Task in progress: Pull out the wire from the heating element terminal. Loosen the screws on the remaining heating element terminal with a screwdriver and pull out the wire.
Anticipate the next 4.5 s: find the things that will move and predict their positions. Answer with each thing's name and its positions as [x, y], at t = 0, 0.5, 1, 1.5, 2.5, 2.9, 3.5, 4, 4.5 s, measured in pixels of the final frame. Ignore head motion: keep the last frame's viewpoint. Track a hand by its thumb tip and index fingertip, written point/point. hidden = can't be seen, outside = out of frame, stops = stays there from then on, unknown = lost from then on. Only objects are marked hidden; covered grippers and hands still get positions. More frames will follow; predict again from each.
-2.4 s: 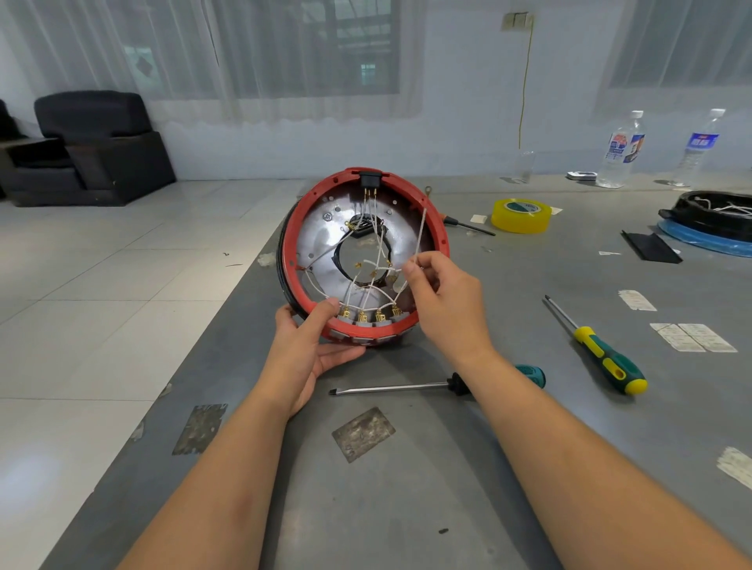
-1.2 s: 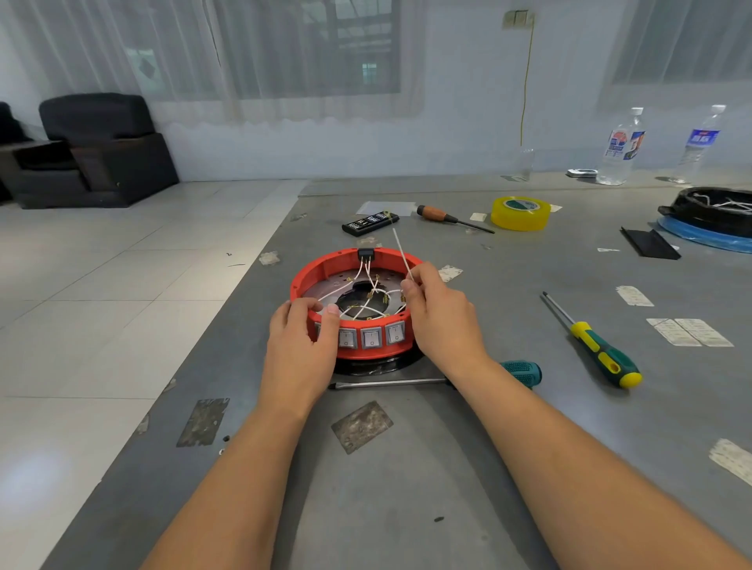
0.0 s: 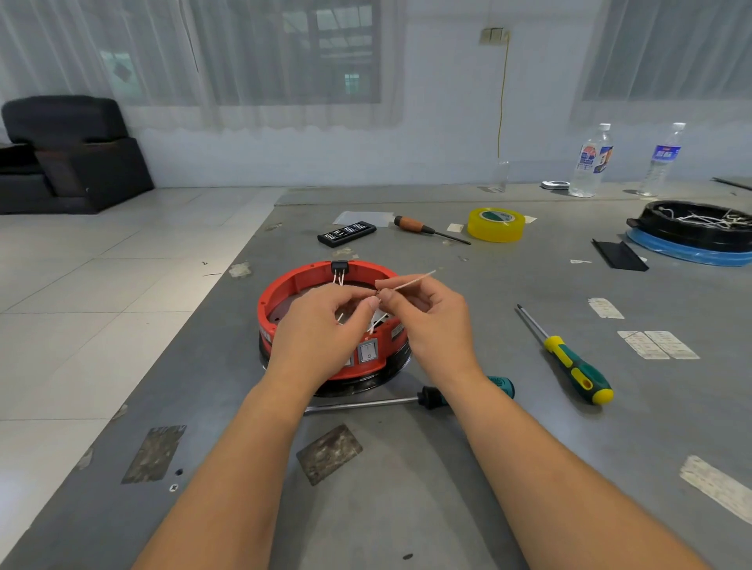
round red and black heating element housing: [335, 324] [335, 324] [340, 322] [342, 316] [342, 316] [340, 319] [337, 320] [350, 268] [362, 252]
long white wire with several brass terminals: [391, 289] [393, 281] [465, 253] [473, 278] [479, 263] [482, 275] stops
left hand: [372, 295]/[378, 290] [364, 283]/[368, 284] [371, 306]/[364, 315] [362, 305]/[356, 331] [359, 308]/[355, 331] [357, 308]/[360, 323] [330, 316]/[335, 319] [312, 296]/[253, 267] [334, 308]/[318, 288]
right hand: [385, 292]/[383, 286] [389, 294]/[389, 287] [469, 268]/[466, 267] [491, 279]/[498, 277] [452, 287]/[465, 279] [436, 270]/[440, 284] [397, 308]/[398, 326] [417, 298]/[407, 294] [429, 295]/[422, 273]

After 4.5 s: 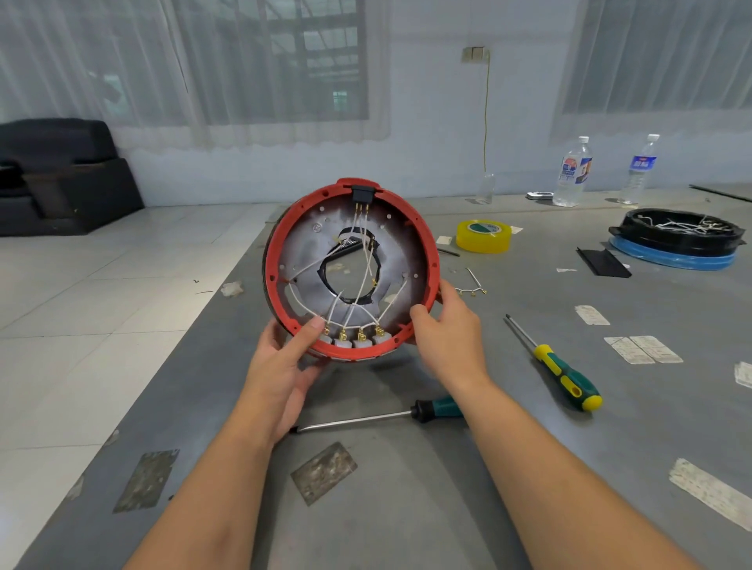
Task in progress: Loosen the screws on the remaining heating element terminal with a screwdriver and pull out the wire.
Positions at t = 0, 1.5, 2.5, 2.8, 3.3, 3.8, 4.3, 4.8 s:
round red and black heating element housing: [351, 269] [330, 274] [298, 274] [301, 275] [314, 276] stops
teal-handled screwdriver: [423, 410] [420, 409] [422, 354] [429, 346] [430, 353] [432, 353] [428, 353] [426, 353]
short white wire with brass terminals: [362, 309] [346, 311] [312, 311] stops
left hand: [325, 325]/[310, 306] [341, 348]/[291, 314] [307, 347]/[255, 318] [298, 346]/[250, 315] [284, 330]/[279, 322] [283, 329]/[280, 320] [301, 348]/[267, 313] [299, 348]/[274, 316]
right hand: [419, 309]/[411, 288] [411, 427]/[415, 400] [431, 368]/[429, 350] [443, 349]/[431, 339] [442, 354]/[433, 344] [445, 352]/[438, 345] [442, 354]/[431, 343] [439, 364]/[432, 350]

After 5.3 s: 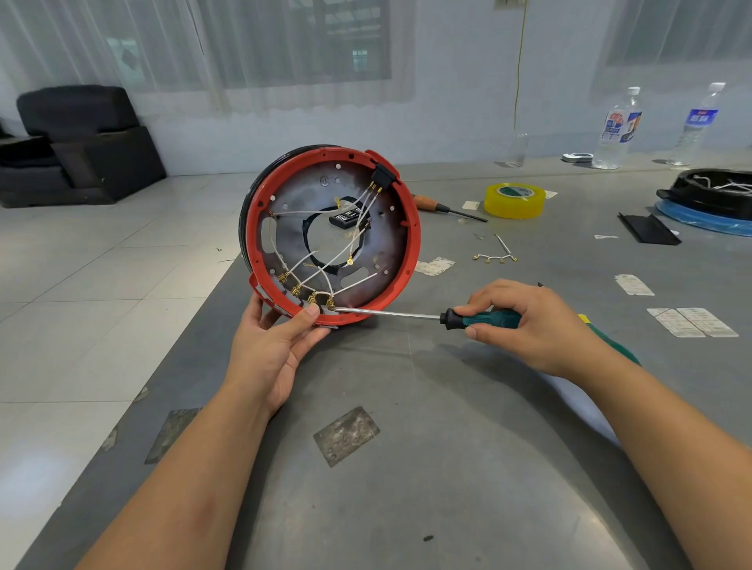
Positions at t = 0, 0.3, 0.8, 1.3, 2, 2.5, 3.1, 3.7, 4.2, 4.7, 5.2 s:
round red and black heating element housing: [330, 236] [325, 236] [326, 236] [320, 235] [292, 232] [286, 230] [291, 235] [316, 237] [314, 235] [294, 234] [286, 232]
teal-handled screwdriver: [452, 319] [453, 319] [451, 323] [444, 330] [424, 336] [416, 335] [425, 330] [434, 329] [432, 329] [420, 338] [416, 342]
short white wire with brass terminals: [324, 274] [322, 275] [322, 275] [318, 277] [297, 272] [295, 272] [302, 274] [318, 282] [315, 282] [305, 278] [297, 277]
left hand: [318, 312]/[291, 282] [316, 314]/[289, 284] [318, 314]/[290, 283] [311, 310]/[281, 284] [298, 306]/[279, 290] [300, 303]/[278, 289] [287, 303]/[285, 298] [306, 319]/[293, 305] [308, 321]/[292, 301] [302, 315]/[293, 308] [300, 313]/[292, 308]
right hand: [467, 333]/[459, 316] [467, 325]/[459, 311] [465, 329]/[456, 311] [456, 339]/[444, 319] [437, 346]/[418, 319] [429, 346]/[409, 320] [438, 340]/[418, 311] [451, 338]/[435, 320] [449, 337]/[432, 319] [435, 346]/[427, 335] [430, 350]/[421, 340]

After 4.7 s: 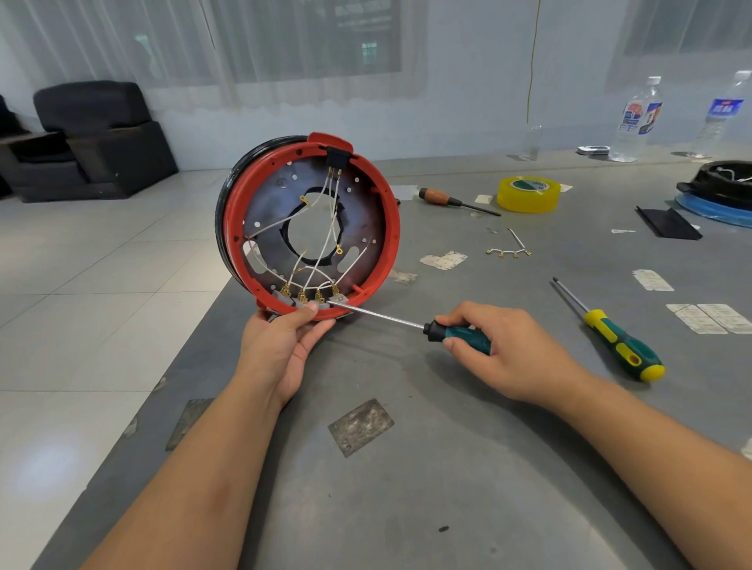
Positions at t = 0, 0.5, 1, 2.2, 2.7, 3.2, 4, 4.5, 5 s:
round red and black heating element housing: [308, 227] [300, 225] [303, 225] [344, 229] [343, 229] [345, 230] [332, 227] stops
teal-handled screwdriver: [435, 331] [431, 336] [434, 334] [430, 361] stops
short white wire with brass terminals: [318, 271] [311, 269] [314, 271] [338, 273] [332, 273] [324, 275] [328, 272] [462, 255] [464, 259]
left hand: [316, 308]/[307, 301] [314, 306]/[305, 301] [315, 307]/[306, 300] [334, 309]/[324, 297] [337, 307]/[322, 295] [337, 308]/[324, 295] [330, 304]/[315, 294] stops
right hand: [449, 340]/[441, 328] [444, 343]/[435, 333] [449, 332]/[440, 333] [448, 366]/[430, 349] [380, 297]/[377, 288] [345, 282]/[347, 289] [352, 281]/[351, 284] [467, 269]/[468, 266] [477, 260]/[481, 262]

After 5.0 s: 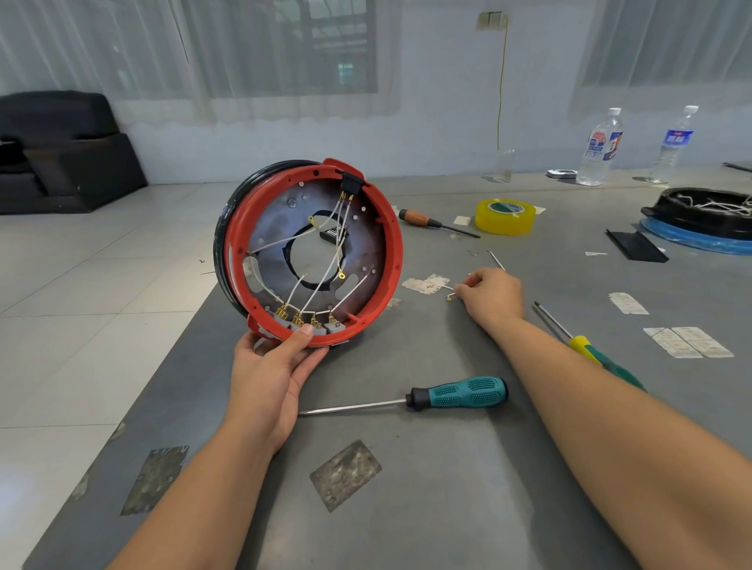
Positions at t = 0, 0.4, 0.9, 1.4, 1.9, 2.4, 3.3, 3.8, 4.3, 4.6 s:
round red and black heating element housing: [309, 253] [310, 253] [308, 249] [313, 250] [313, 250] [315, 250] [325, 254] [323, 252] [317, 254] [315, 255]
teal-handled screwdriver: [418, 398] [418, 398] [418, 398] [418, 398] [418, 398] [418, 398] [418, 398] [421, 402] [428, 377] [452, 361]
short white wire with brass terminals: [450, 288] [451, 289] [462, 254] [464, 256] [474, 266] stops
left hand: [309, 330]/[289, 319] [310, 333]/[288, 320] [312, 321]/[287, 313] [314, 322]/[284, 310] [314, 325]/[288, 313] [315, 329]/[272, 304] [313, 330]/[311, 325] [312, 331]/[304, 324] [310, 333]/[297, 323] [307, 334]/[289, 320]
right hand: [460, 284]/[464, 286] [453, 296]/[462, 296] [469, 261]/[482, 263] [477, 262]/[496, 258] [456, 267]/[454, 270] [379, 298]/[384, 293] [393, 303]/[392, 303] [423, 419]/[423, 390] [433, 383]/[424, 362] [458, 363]/[448, 347]

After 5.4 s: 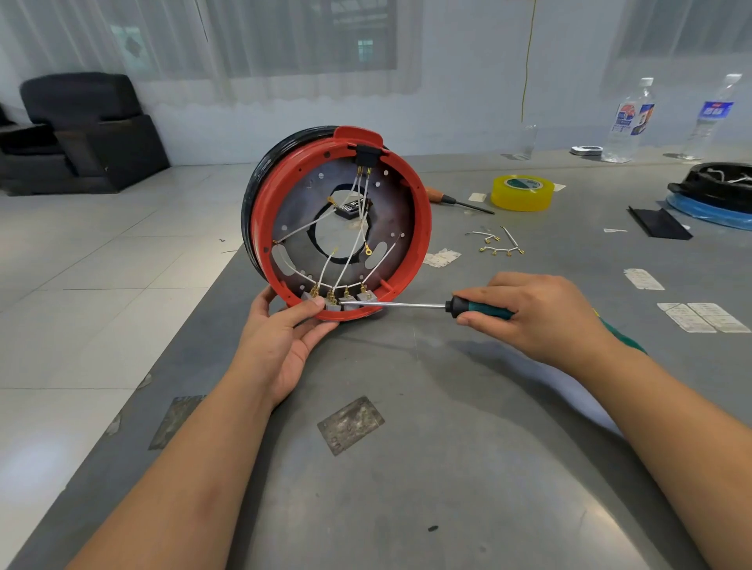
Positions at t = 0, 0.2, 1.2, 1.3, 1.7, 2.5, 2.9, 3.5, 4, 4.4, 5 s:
round red and black heating element housing: [337, 223] [335, 223] [314, 216] [322, 215] [327, 217] [304, 216] [299, 216] [292, 216] [299, 217] [299, 216] [307, 219]
teal-handled screwdriver: [457, 307] [455, 308] [445, 310] [449, 307] [451, 308] [438, 318] [434, 319] [429, 322] [431, 321] [438, 321] [435, 356]
left hand: [324, 304]/[297, 279] [325, 304]/[298, 282] [317, 302]/[290, 284] [320, 305]/[292, 283] [324, 308]/[297, 282] [312, 299]/[292, 286] stops
right hand: [466, 311]/[455, 292] [465, 314]/[454, 293] [452, 317]/[438, 297] [457, 311]/[444, 294] [457, 312]/[443, 292] [447, 321]/[445, 306] [444, 323]/[440, 303] [439, 335]/[436, 309] [440, 334]/[434, 307] [446, 329]/[438, 305] [445, 362]/[434, 348]

